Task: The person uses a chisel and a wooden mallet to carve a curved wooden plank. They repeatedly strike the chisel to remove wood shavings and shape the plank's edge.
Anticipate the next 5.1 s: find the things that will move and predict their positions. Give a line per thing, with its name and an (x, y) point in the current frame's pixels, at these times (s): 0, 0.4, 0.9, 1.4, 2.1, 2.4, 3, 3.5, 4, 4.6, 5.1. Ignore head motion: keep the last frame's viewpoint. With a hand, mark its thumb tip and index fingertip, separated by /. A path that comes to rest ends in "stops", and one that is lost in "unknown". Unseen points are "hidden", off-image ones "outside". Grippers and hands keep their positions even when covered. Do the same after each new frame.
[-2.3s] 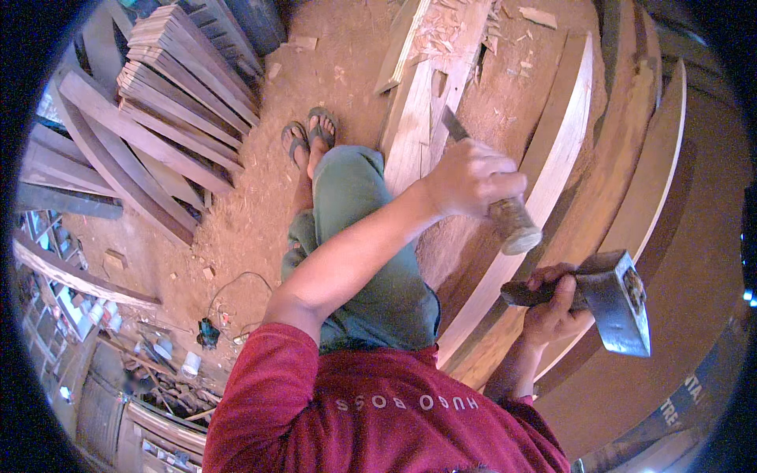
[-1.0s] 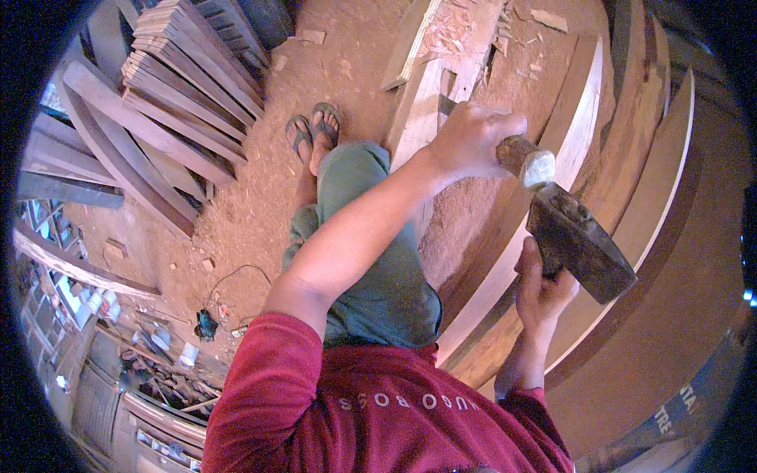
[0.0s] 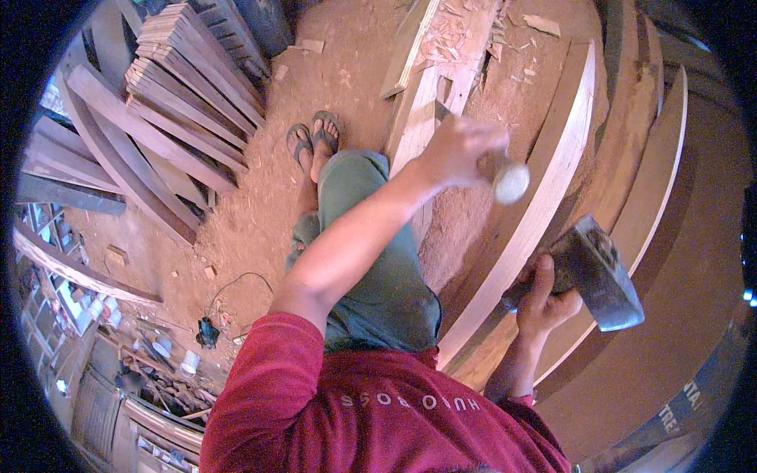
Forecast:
wooden-handled chisel: (487, 160) (502, 150) (498, 149) (497, 146) (494, 139) (529, 121) (504, 126) (505, 134) (505, 131) (500, 109) (507, 116)
short-handled steel hatchet: (577, 274) (571, 271) (567, 264) (594, 283) (577, 248) (580, 267) (564, 256) (562, 252) (575, 229) (576, 244) (567, 258)
left hand: (504, 182)/(511, 159) (522, 169)/(510, 144) (521, 168)/(508, 140) (515, 160)/(505, 138) (509, 153)/(514, 123) (544, 139)/(534, 113) (524, 146)/(510, 119) (525, 152)/(513, 127) (520, 150)/(510, 124) (525, 125)/(514, 97) (528, 139)/(517, 109)
right hand: (544, 256)/(546, 259) (543, 255)/(540, 260) (535, 250)/(533, 256) (552, 251)/(561, 245) (542, 237)/(547, 236) (553, 248)/(549, 256) (531, 245)/(531, 251) (529, 242)/(531, 249) (552, 218)/(554, 222) (541, 233)/(541, 239) (534, 245)/(534, 252)

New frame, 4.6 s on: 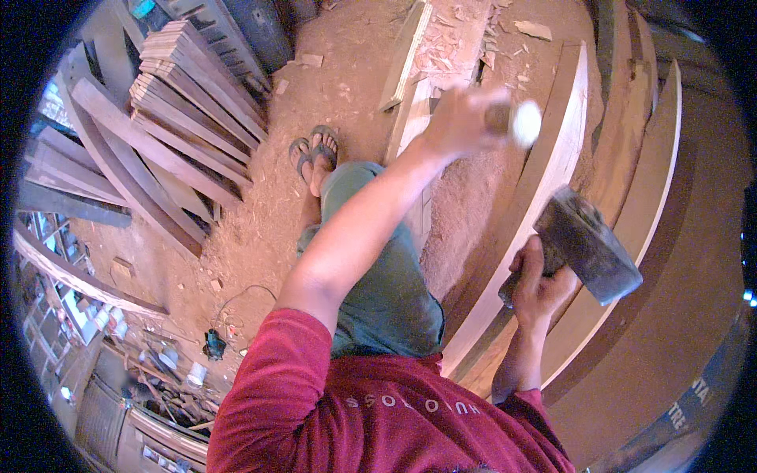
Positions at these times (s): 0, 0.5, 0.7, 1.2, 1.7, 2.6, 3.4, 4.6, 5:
wooden-handled chisel: (491, 117) (499, 123) (496, 125) (495, 124) (495, 120) (500, 132) (493, 125) (483, 115) (446, 16)
short-handled steel hatchet: (571, 246) (563, 260) (558, 255) (579, 253) (652, 301) (577, 237) (577, 231) (548, 189) (540, 262)
left hand: (516, 131)/(504, 104) (520, 145)/(508, 115) (516, 145)/(503, 116) (513, 143)/(501, 115) (512, 137)/(497, 113) (518, 147)/(506, 123) (512, 145)/(501, 115) (496, 137)/(493, 113) outside
right hand: (536, 237)/(536, 243) (530, 250)/(531, 256) (522, 248)/(525, 252) (543, 239)/(543, 241) (593, 229)/(581, 231) (550, 228)/(549, 233) (540, 208)/(543, 210) (513, 198)/(525, 182) (517, 261)/(519, 263)

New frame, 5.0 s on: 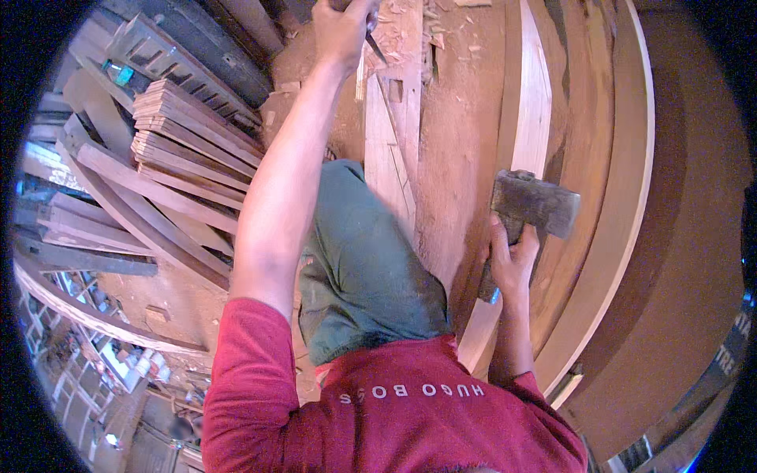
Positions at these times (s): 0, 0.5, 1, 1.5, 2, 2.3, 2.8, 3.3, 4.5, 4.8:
wooden-handled chisel: (357, 18) (401, 113) (404, 116) (415, 115) (411, 121) (411, 115) (395, 96) (413, 97) (394, 88) (405, 76)
short-handled steel hatchet: (524, 214) (488, 240) (494, 236) (497, 234) (484, 132) (625, 148) (640, 173) (585, 157) (540, 130) (569, 145)
left hand: outside (432, 117)/(422, 117) (432, 125)/(424, 121) (436, 123)/(431, 118) (437, 126)/(439, 113) (432, 123)/(427, 112) (422, 97)/(416, 95) (437, 104)/(428, 99) (419, 81)/(418, 78) (428, 86)/(424, 81)
right hand: (499, 218)/(504, 220) (469, 256)/(475, 253) (471, 257)/(472, 252) (476, 256)/(483, 241) (488, 189)/(505, 163) (551, 166)/(575, 135) (619, 191)/(648, 139) (557, 184)/(563, 169) (520, 180)/(532, 149) (542, 183)/(555, 147)

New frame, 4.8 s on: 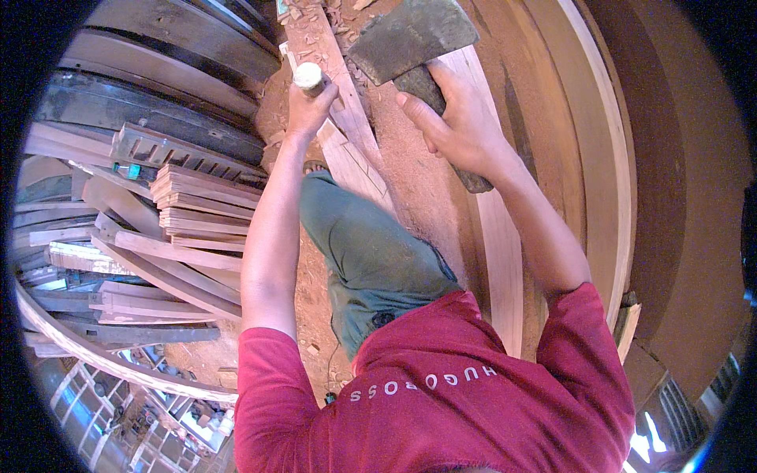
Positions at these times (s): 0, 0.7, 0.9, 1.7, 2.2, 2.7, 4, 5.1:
wooden-handled chisel: (315, 90) (320, 102) (322, 106) (314, 82) (312, 88) (313, 98) (303, 73) (307, 79)
short-handled steel hatchet: (414, 59) (325, 87) (317, 17) (397, 40) (383, 37) (328, 60) (387, 51) (382, 57)
left hand: (335, 88)/(331, 86) (345, 99)/(339, 89) (342, 97)/(335, 76) (333, 78)/(330, 82) (333, 82)/(328, 84) (331, 84)/(330, 78) (322, 68)/(320, 73) (329, 73)/(322, 69)
right hand: (404, 101)/(411, 69) (349, 115)/(369, 95) (338, 79)/(354, 41) (387, 81)/(395, 51) (366, 78)/(374, 47) (337, 90)/(357, 69) (375, 91)/(384, 63) (368, 97)/(379, 69)

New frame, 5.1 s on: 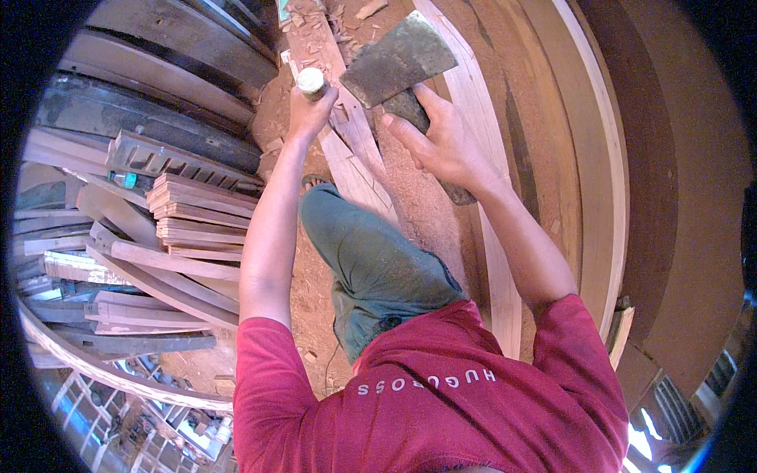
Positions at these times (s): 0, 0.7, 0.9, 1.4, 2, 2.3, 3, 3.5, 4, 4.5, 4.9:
wooden-handled chisel: (315, 92) (317, 102) (315, 106) (314, 104) (305, 83) (308, 91) (308, 102) (297, 72) (301, 80) (303, 94) (304, 97)
short-handled steel hatchet: (401, 78) (335, 9) (320, 78) (337, 74) (397, 49) (379, 18) (323, 68) (378, 33) (371, 41) (314, 65) (310, 67)
left hand: (337, 87)/(330, 82) (337, 91)/(331, 89) (333, 95)/(331, 89) (338, 95)/(334, 84) (326, 77)/(322, 81) (329, 84)/(323, 86) (329, 96)/(318, 81) (318, 68)/(314, 72) (322, 74)/(318, 77) (325, 81)/(321, 73) (329, 90)/(322, 75)
right hand: (387, 119)/(396, 90) (337, 62)/(356, 26) (330, 99)/(346, 70) (354, 108)/(367, 91) (388, 86)/(398, 62) (373, 43)/(385, 14) (345, 94)/(358, 80) (369, 68)/(387, 52) (362, 79)/(372, 47) (333, 93)/(341, 66) (327, 90)/(338, 69)

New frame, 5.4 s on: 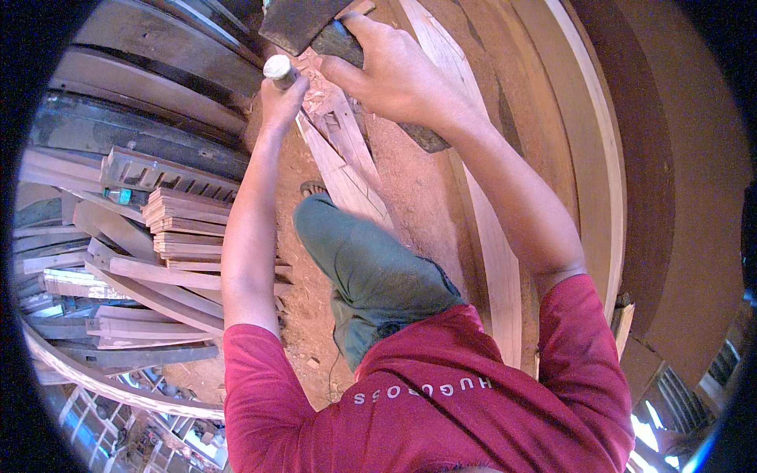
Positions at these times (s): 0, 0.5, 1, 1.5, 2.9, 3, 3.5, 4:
wooden-handled chisel: (285, 80) (284, 87) (289, 91) (332, 121) (344, 113) (340, 115) (303, 89) (280, 91)
short-handled steel hatchet: (322, 27) (329, 42) (334, 47) (357, 53) (414, 129) (392, 123) (401, 88) (391, 68)
left hand: (305, 73)/(301, 76) (304, 81)/(298, 80) (309, 82)/(300, 68) (348, 122)/(341, 101) (360, 121)/(344, 103) (358, 119)/(342, 103) (320, 85)/(309, 75) (297, 78)/(294, 82)
right hand: (322, 63)/(334, 39) (331, 80)/(337, 47) (329, 84)/(335, 51) (346, 98)/(361, 77) (380, 142)/(392, 137) (384, 150)/(394, 145) (381, 119)/(393, 118) (376, 101)/(387, 86)

